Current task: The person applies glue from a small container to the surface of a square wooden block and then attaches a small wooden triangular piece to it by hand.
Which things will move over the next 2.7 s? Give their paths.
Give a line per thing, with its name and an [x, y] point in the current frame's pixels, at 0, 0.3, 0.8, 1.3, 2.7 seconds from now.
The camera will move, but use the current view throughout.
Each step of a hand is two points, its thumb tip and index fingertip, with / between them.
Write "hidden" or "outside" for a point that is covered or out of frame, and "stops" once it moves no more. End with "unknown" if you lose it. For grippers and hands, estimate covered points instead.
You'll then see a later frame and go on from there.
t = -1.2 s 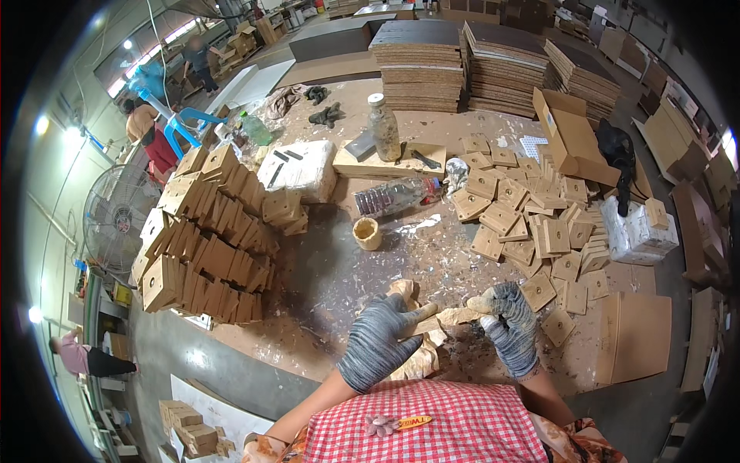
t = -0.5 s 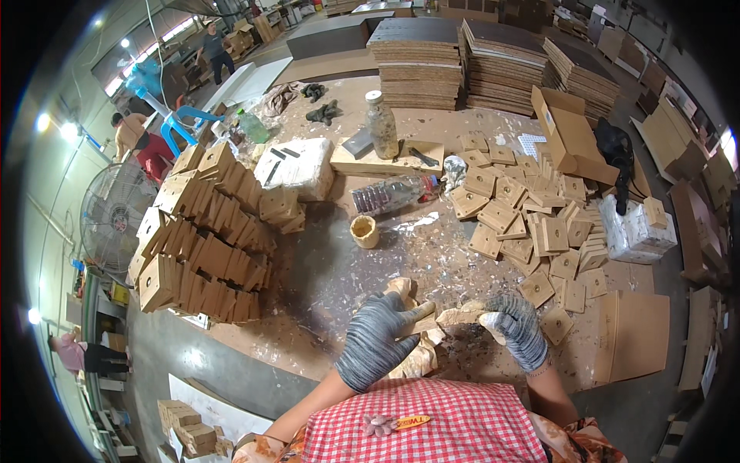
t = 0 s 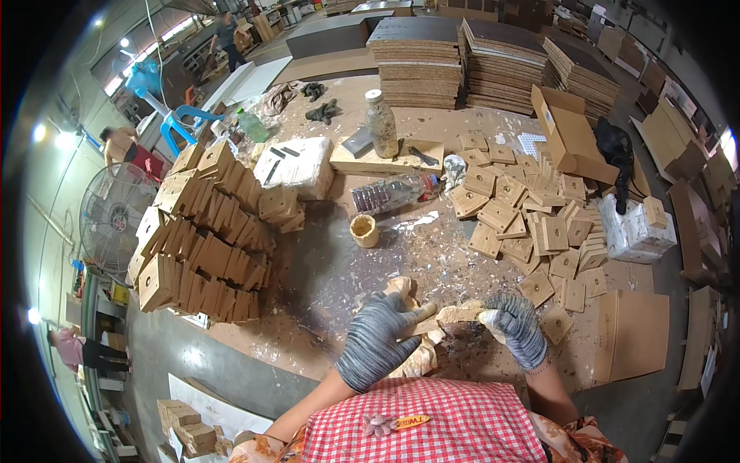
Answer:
left hand: [421, 340]/[435, 302] [422, 339]/[434, 303] [422, 341]/[436, 303] [423, 340]/[438, 303] [403, 326]/[418, 292]
right hand: [482, 319]/[479, 311] [482, 319]/[480, 312] [485, 320]/[480, 315] [488, 316]/[482, 313] [501, 311]/[488, 292]

